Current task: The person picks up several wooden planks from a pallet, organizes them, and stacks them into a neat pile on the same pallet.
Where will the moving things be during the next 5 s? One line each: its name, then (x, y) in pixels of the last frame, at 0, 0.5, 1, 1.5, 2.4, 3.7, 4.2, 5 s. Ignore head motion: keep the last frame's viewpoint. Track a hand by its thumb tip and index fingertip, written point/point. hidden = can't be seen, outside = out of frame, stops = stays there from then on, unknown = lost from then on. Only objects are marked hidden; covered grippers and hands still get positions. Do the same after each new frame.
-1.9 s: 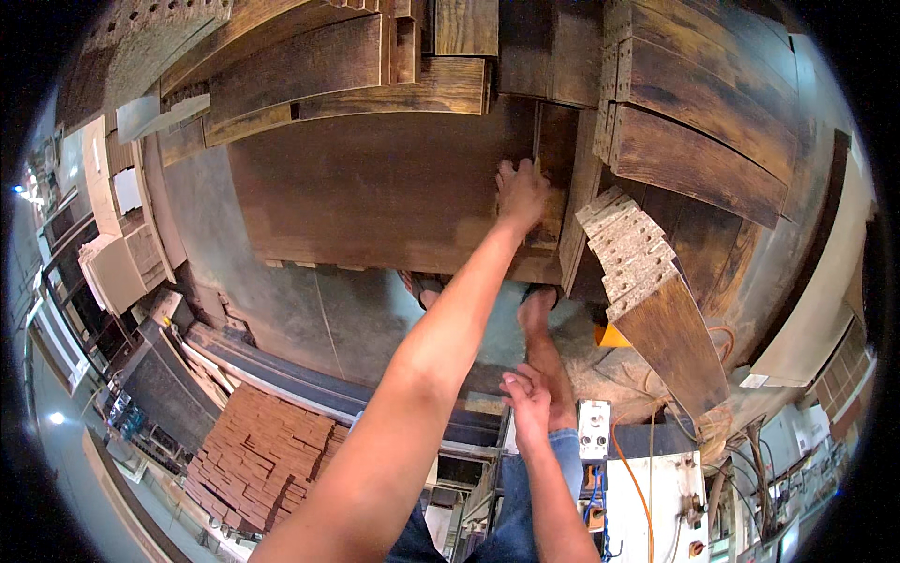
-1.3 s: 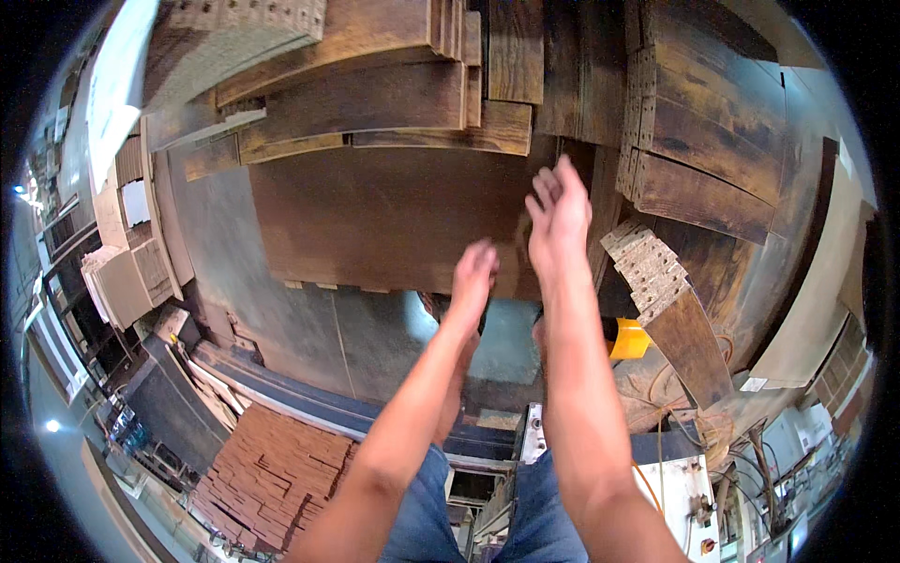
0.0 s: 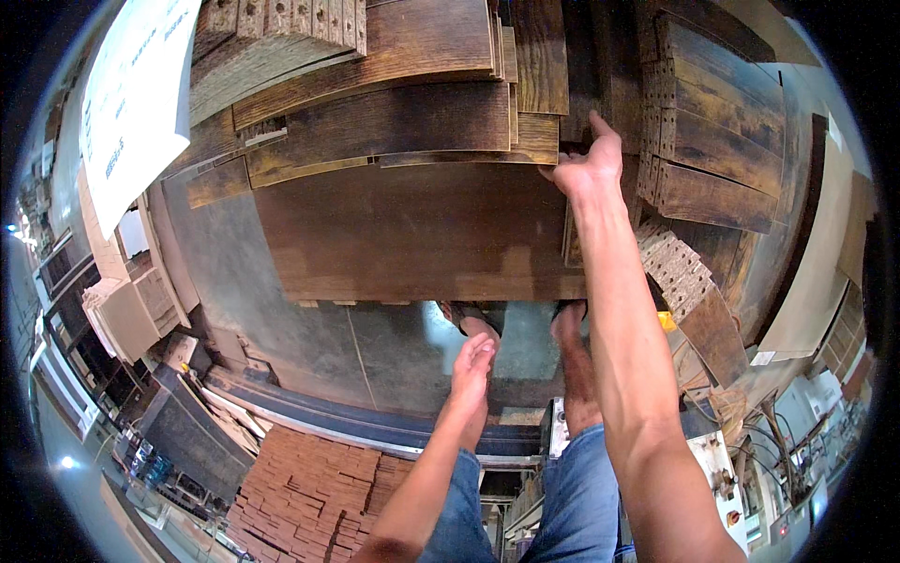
narrow dark wooden plank: (579, 87) (582, 127) (583, 163) (594, 262) (599, 214) (596, 199) stops
left hand: (489, 345)/(487, 333) (620, 122)/(620, 106) (559, 112)/(560, 92) (576, 263)/(551, 234) (610, 199)/(584, 170) (495, 334)/(495, 324) (496, 342)/(493, 326) (512, 262)/(509, 250)
right hand: (587, 115)/(567, 117) (586, 121)/(568, 111) (568, 211)/(556, 203) (578, 318)/(572, 300) (560, 304)/(555, 292) (577, 114)/(559, 118) (573, 116)/(561, 120) (571, 110)/(552, 119)

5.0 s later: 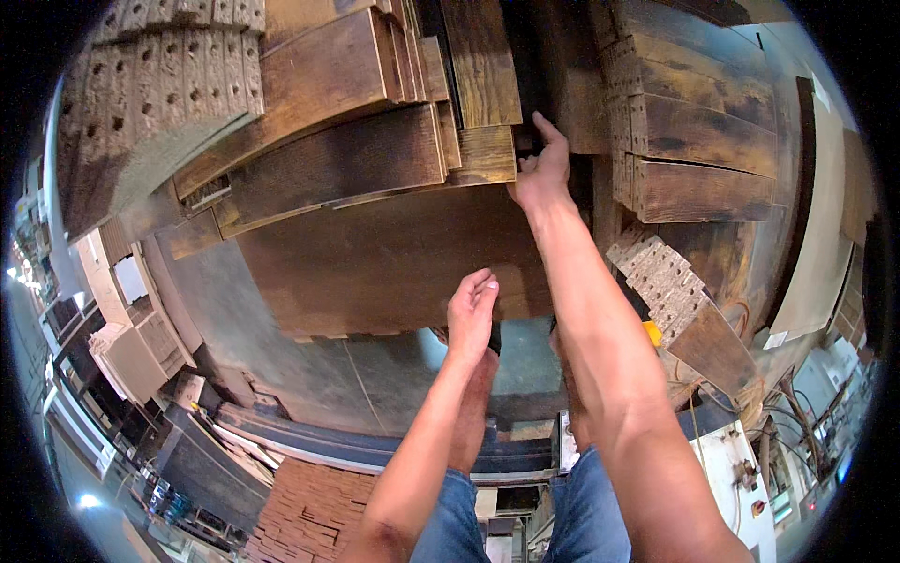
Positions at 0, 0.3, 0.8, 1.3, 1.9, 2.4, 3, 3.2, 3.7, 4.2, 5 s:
left hand: (492, 282)/(489, 269) (513, 314)/(512, 301) (539, 311)/(532, 294) (536, 302)/(530, 283) (543, 291)/(534, 276) (507, 239)/(500, 229) (428, 254)/(406, 219) (431, 258)/(404, 225) (417, 252)/(406, 226) (419, 245)/(408, 219) (417, 246)/(408, 219)
right hand: (535, 112)/(520, 124) (539, 121)/(509, 126) (539, 119)/(516, 112) (539, 121)/(513, 119) (551, 116)/(521, 113) (537, 130)/(512, 133) (539, 179)/(529, 171) (576, 85)/(551, 62) outside (533, 5)/outside outside

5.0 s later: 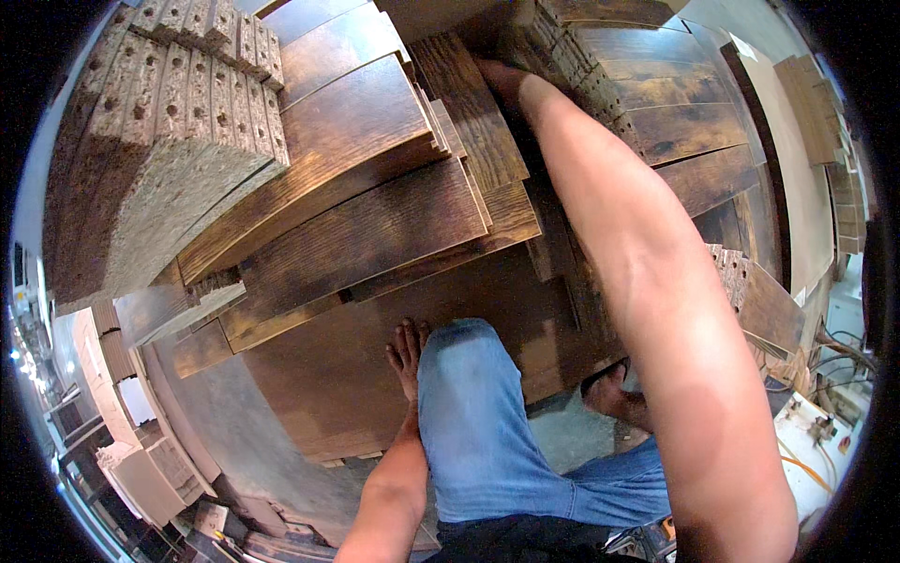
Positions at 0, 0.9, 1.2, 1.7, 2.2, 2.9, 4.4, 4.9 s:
narrow dark wooden plank: hidden (551, 273) (565, 287) (559, 321) (557, 325) (555, 315) (595, 362) (615, 308)
left hand: (439, 348)/(424, 322) (423, 339)/(411, 326) (465, 301)/(448, 281) (543, 260)/(508, 257) (534, 280)/(518, 294) (549, 319)/(526, 312) (570, 317)/(554, 296) (593, 252)/(555, 228)
right hand: (451, 57)/(444, 73) (532, 321)/(543, 279) (536, 328)/(545, 289) (716, 492)/(722, 477) (558, 420)/(569, 404) (558, 437)/(580, 406) (565, 434)/(596, 383) (704, 449)/(702, 431)

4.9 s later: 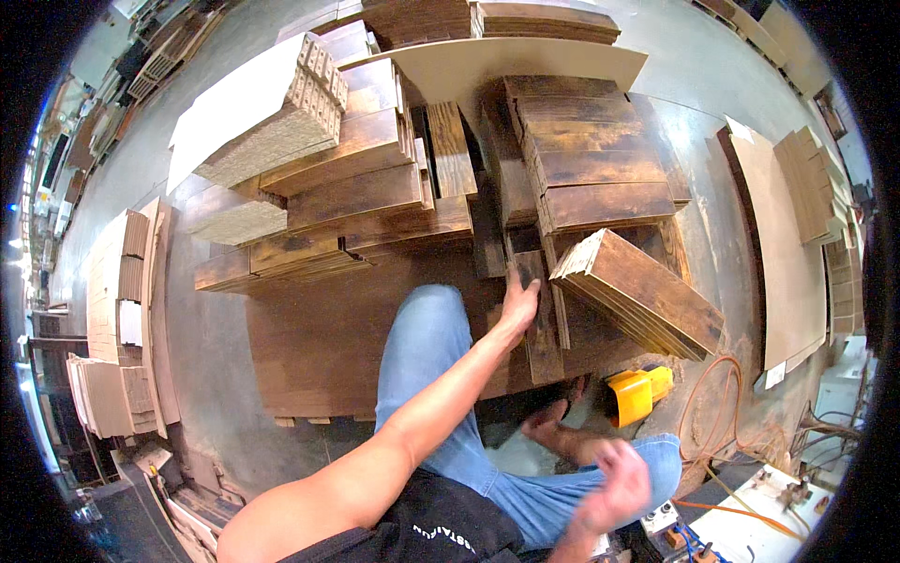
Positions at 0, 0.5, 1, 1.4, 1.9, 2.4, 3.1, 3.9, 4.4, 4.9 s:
narrow dark wooden plank: (539, 318) (523, 284) (534, 303) (534, 303) hidden hidden hidden hidden hidden hidden
narrow dark wooden plank: (487, 236) (480, 235) (500, 270) (495, 317) (527, 286) stops
left hand: (531, 279)/(506, 260) (500, 270)/(482, 276) (497, 268)/(502, 273) (492, 367)/(492, 359) (486, 269)/(483, 267) (477, 225)/(488, 222) (486, 221)/(476, 215) (467, 195)/(466, 204) (468, 172)/(459, 177) (460, 167)/(448, 173)
right hand: (617, 453)/(619, 440) (550, 328)/(536, 315) (558, 367)/(541, 369) (566, 371)/(539, 364) (577, 355)/(544, 332) (577, 357)/(544, 343) (530, 358)/(515, 357) stops

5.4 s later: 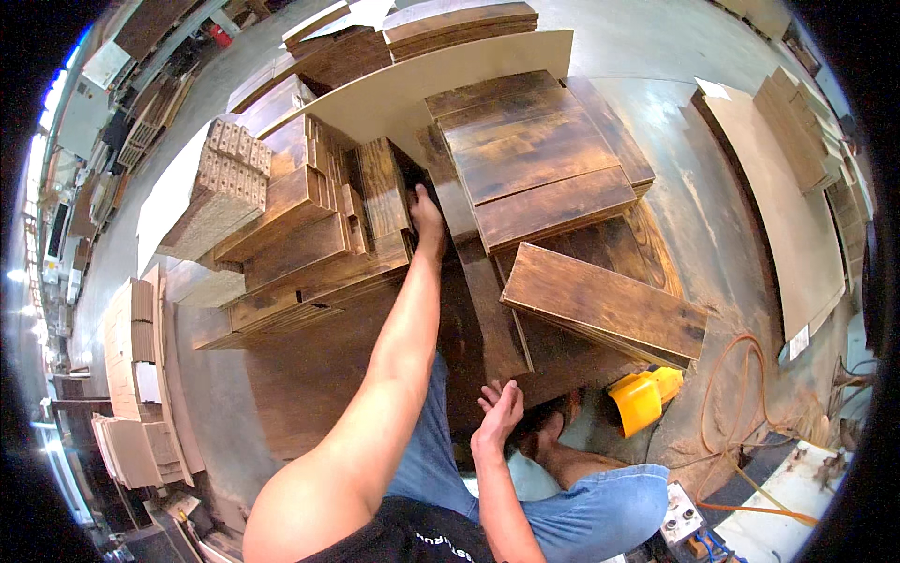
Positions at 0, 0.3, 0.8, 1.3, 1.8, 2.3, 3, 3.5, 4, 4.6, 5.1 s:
narrow dark wooden plank: hidden hidden hidden hidden hidden (431, 225) (433, 228) (435, 230) (439, 228) (457, 288) (472, 358)
left hand: (417, 182)/(421, 191) (414, 181)/(419, 186) (411, 169)/(411, 172) (426, 222)/(443, 223) (447, 249)/(459, 245) (439, 243)/(450, 237) (444, 251)/(450, 243) (447, 254)/(453, 249) (440, 251)/(448, 246) (454, 293)/(461, 295) (466, 426)/(469, 415)

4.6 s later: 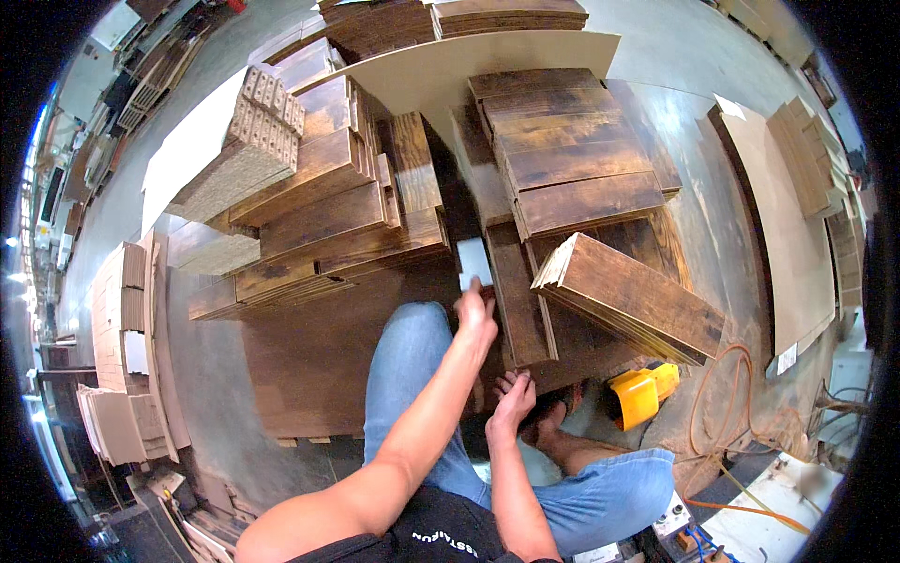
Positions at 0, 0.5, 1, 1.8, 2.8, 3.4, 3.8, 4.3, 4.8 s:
narrow dark wooden plank: (475, 270) (491, 343) (507, 310) (520, 297) stops
narrow dark plank with yellow patches: hidden hidden hidden hidden (448, 217) (457, 221) (447, 209) (458, 207) (471, 260)
left hand: (467, 275)/(473, 278) (479, 411)/(480, 400) (517, 366)/(495, 331) (482, 276)/(488, 272) (449, 232)/(456, 235) (467, 241)/(474, 245) (464, 230)/(476, 228) (459, 217)/(476, 213) (470, 302)/(481, 299)
right hand: (521, 372)/(509, 370) (518, 364)/(505, 374) (566, 377)/(529, 357) (570, 386)/(544, 376) (526, 380)/(509, 380) (534, 376)/(519, 375) (534, 377)/(519, 376) (531, 374)/(515, 375) (529, 367)/(513, 368)

